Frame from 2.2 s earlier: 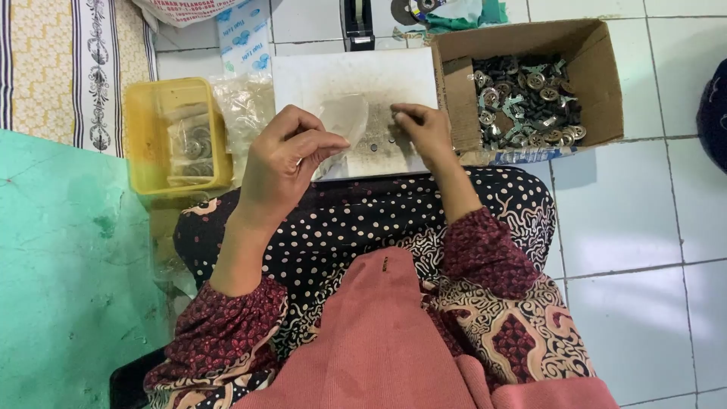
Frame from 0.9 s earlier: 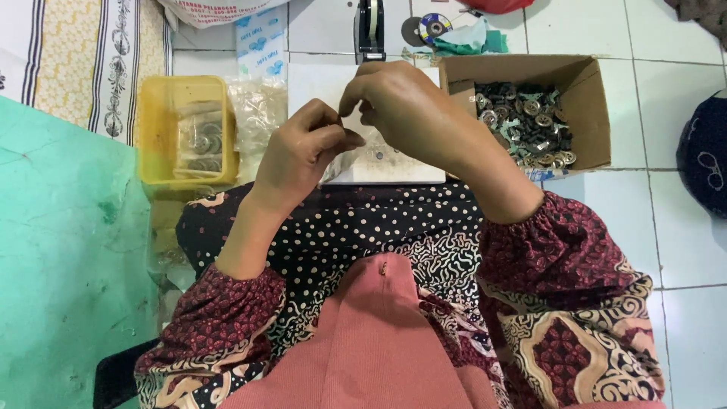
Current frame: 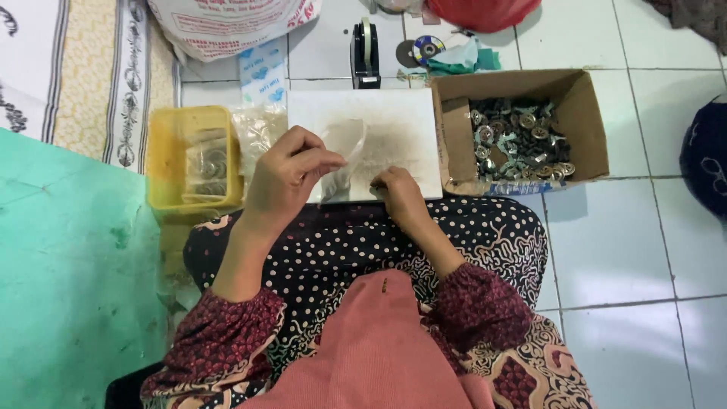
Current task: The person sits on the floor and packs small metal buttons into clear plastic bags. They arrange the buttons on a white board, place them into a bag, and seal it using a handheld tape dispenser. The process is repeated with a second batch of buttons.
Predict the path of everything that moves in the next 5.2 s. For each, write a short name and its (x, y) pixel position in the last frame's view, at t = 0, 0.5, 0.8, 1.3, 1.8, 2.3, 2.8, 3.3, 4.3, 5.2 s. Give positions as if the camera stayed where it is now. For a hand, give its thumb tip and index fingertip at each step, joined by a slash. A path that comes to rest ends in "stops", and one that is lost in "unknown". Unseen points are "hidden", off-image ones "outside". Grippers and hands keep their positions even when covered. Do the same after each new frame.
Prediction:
clear plastic bag of dark parts: (341, 165) (339, 181) (328, 176) (346, 157) (379, 140) (371, 132) (371, 127) (373, 131) (377, 145) (374, 144)
pair of tiny metal fasteners: (376, 186) (349, 138) hidden hidden hidden hidden hidden hidden hidden hidden
left hand: (339, 156)/(346, 161) (343, 166)/(343, 169) (332, 170)/(335, 178) (364, 220)/(349, 191) (368, 179)/(341, 124) (365, 140)/(369, 130) (350, 125)/(356, 115) (368, 141)/(372, 139) (380, 161)/(383, 143) (367, 126)/(350, 95)
right hand: (381, 189)/(373, 186) (348, 141)/(344, 135) (339, 153)/(344, 101) (357, 157)/(358, 143) (385, 106)/(388, 100) (382, 164)/(391, 147) (366, 185)/(368, 163) (373, 185)/(376, 184) (361, 91)/(358, 60) (383, 118)/(391, 86)

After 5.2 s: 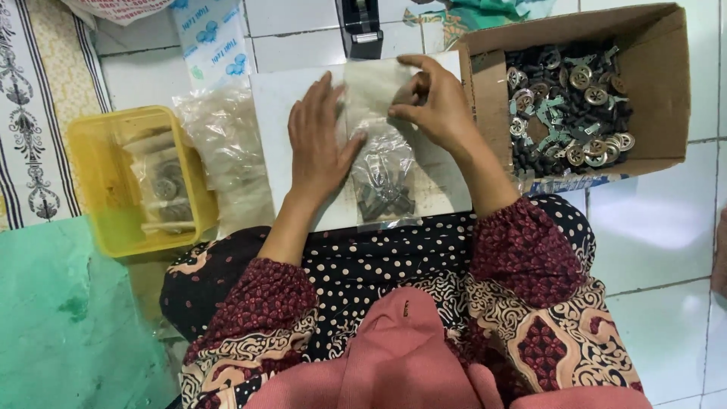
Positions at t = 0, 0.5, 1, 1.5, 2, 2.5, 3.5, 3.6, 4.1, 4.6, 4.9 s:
clear plastic bag of dark parts: (381, 153) (379, 174) (383, 169) (385, 168) (384, 167) (382, 165) (381, 191) stops
left hand: (369, 130)/(341, 84) (344, 126)/(354, 124) (367, 131)/(352, 113) (370, 133)/(364, 118) (370, 142)/(356, 133) (360, 133)/(359, 129) (365, 171)/(363, 161) (361, 164)/(361, 155) (381, 199)/(385, 166) stops
right hand: (391, 112)/(401, 61) (403, 118)/(398, 119) (403, 121)/(398, 120) (396, 128)/(406, 121) (401, 131)/(404, 128) (405, 129)/(405, 123) (403, 170)/(401, 154) (397, 157)/(397, 145) (398, 171)/(388, 167) (371, 213)/(383, 163) (371, 212)/(383, 163)

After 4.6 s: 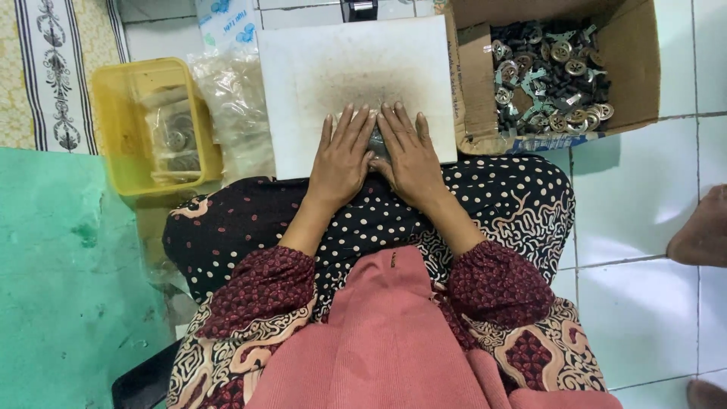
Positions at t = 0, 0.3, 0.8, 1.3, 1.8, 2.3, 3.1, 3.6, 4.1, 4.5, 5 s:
strip of clear tape: hidden hidden hidden hidden (359, 6) (364, 8) (386, 119) (386, 116) (388, 114) (391, 113) hidden
left hand: (374, 151)/(375, 115) (374, 150)/(373, 115) (370, 145)/(371, 118) (369, 145)/(372, 117) (368, 143)/(370, 117) (369, 144)/(371, 118) (373, 145)/(374, 119) (372, 143)/(374, 117) (374, 143)/(373, 117) (374, 144)/(373, 119) (381, 159)/(365, 125)
right hand: (365, 162)/(376, 115) (365, 161)/(376, 116) (398, 40)/(401, 23) outside (370, 2)/outside (365, 18)/outside (381, 128)/(384, 128) (381, 118)/(385, 119) (382, 119)/(394, 92) (378, 112)/(390, 99) (390, 126)/(400, 119)

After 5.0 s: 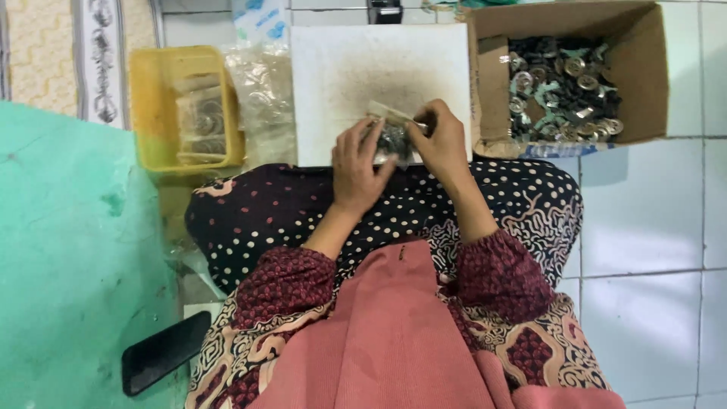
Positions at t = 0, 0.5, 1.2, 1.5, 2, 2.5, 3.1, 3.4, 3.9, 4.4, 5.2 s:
clear plastic bag of dark parts: (393, 135) (390, 133) (394, 131) (396, 129) (387, 133) (256, 118) (203, 139) stops
left hand: (397, 153)/(383, 120) (378, 151)/(375, 141) (394, 155)/(398, 113) (395, 161)/(399, 118) (383, 137)/(342, 86) (239, 126)/(207, 88) (186, 136)/(166, 119) (202, 128)/(190, 109) (427, 114)/(428, 77) (528, 109)/(542, 78) (534, 72)/(540, 56)
right hand: (407, 124)/(417, 117) (421, 114)/(431, 95) (386, 152)/(398, 107) (396, 140)/(401, 104) (397, 141)/(412, 119) (268, 125)/(267, 87) (213, 130)/(195, 108) (280, 152)/(262, 132) (457, 112)/(462, 93) (540, 92)/(535, 59) (544, 78)/(541, 67)

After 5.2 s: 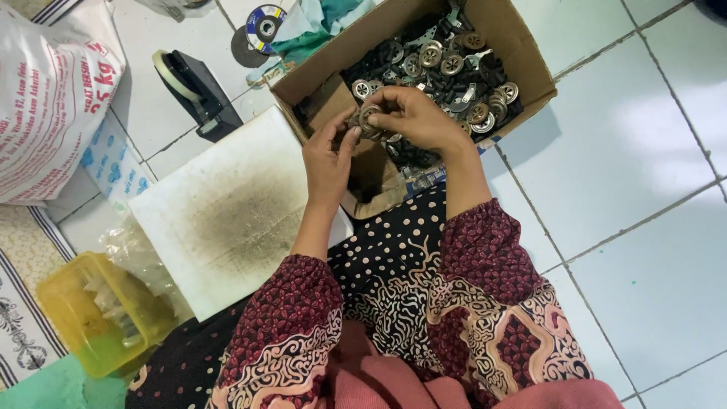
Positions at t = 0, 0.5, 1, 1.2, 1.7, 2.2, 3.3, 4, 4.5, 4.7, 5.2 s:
stack of round metal buttons: (366, 120) (346, 125) (335, 125) (330, 123) (338, 123) (335, 125) stops
handful of round silver buttons: hidden hidden hidden hidden hidden hidden (379, 102) (413, 71) (385, 99) (383, 99) (426, 61)
left hand: (351, 124)/(348, 103) (341, 124)/(338, 108) (329, 123)/(332, 112) (325, 123)/(324, 103) (340, 121)/(337, 111) (328, 119)/(326, 99) (332, 122)/(326, 104) stops
right hand: (368, 121)/(361, 108) (381, 111)/(369, 100) (394, 85)/(392, 70) (381, 90)/(377, 74) (352, 110)/(347, 100) (340, 112)/(341, 99) (379, 111)/(378, 95) (415, 74)/(410, 58) (382, 110)/(387, 90) (383, 116)/(386, 96) (423, 53)/(423, 55)

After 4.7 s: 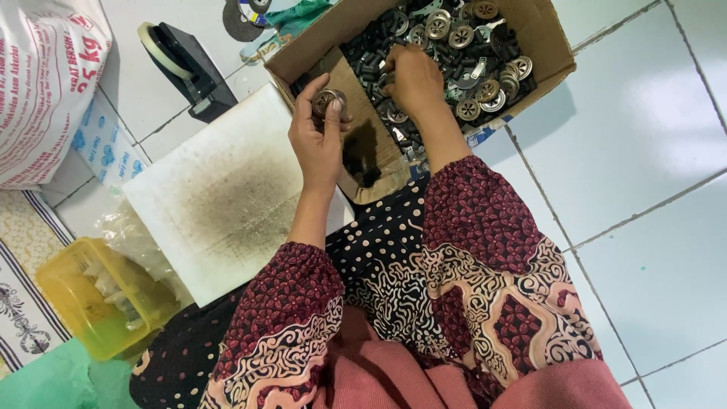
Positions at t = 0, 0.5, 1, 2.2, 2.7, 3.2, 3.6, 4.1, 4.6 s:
stack of round metal buttons: (328, 103) (330, 104) (330, 104) (329, 103) (331, 102) (238, 228) (167, 226) (151, 215) (160, 208)
handful of round silver buttons: (387, 75) (434, 32) (431, 40) (409, 67) (438, 26) (342, 207) (220, 183) (210, 179) (211, 184)
left hand: (333, 100)/(328, 79) (335, 100)/(329, 78) (335, 101)/(330, 79) (336, 99)/(331, 79) (340, 99)/(333, 78) (244, 232)/(234, 209) (167, 227)/(153, 207) (150, 214)/(137, 196) (154, 212)/(145, 191)
right hand: (387, 94)/(390, 72) (432, 22)/(431, 25) (435, 40)/(427, 22) (403, 68)/(403, 63) (431, 23)/(431, 15) (334, 215)/(335, 197) (216, 186)/(209, 169) (211, 181)/(204, 163) (225, 187)/(215, 176)

